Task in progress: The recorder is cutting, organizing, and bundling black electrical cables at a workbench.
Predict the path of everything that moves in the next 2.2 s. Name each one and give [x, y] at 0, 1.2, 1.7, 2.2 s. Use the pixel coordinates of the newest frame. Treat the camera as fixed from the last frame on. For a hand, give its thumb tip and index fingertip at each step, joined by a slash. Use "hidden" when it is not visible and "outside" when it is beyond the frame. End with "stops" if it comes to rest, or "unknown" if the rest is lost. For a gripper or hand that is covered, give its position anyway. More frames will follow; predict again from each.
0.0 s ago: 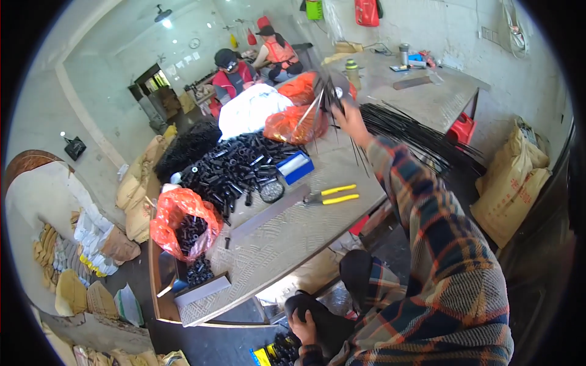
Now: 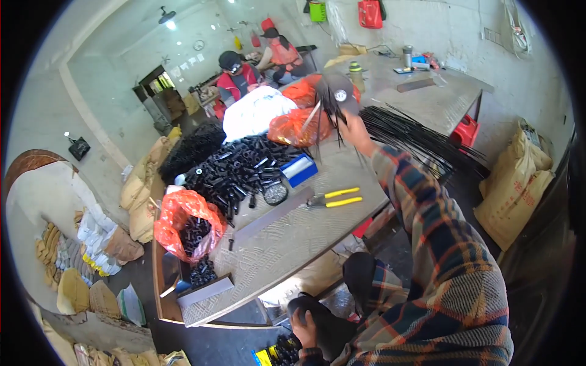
bunch of thin black cables: [333, 110] [291, 223] [328, 150] [291, 214]
left hand: [310, 310]/[300, 306] [277, 210]/[287, 203] [217, 212]/[243, 205] [262, 187]/[273, 183]
right hand: [339, 108]/[341, 102] [297, 226]/[294, 229] [315, 144]/[311, 150] [299, 227]/[303, 228]

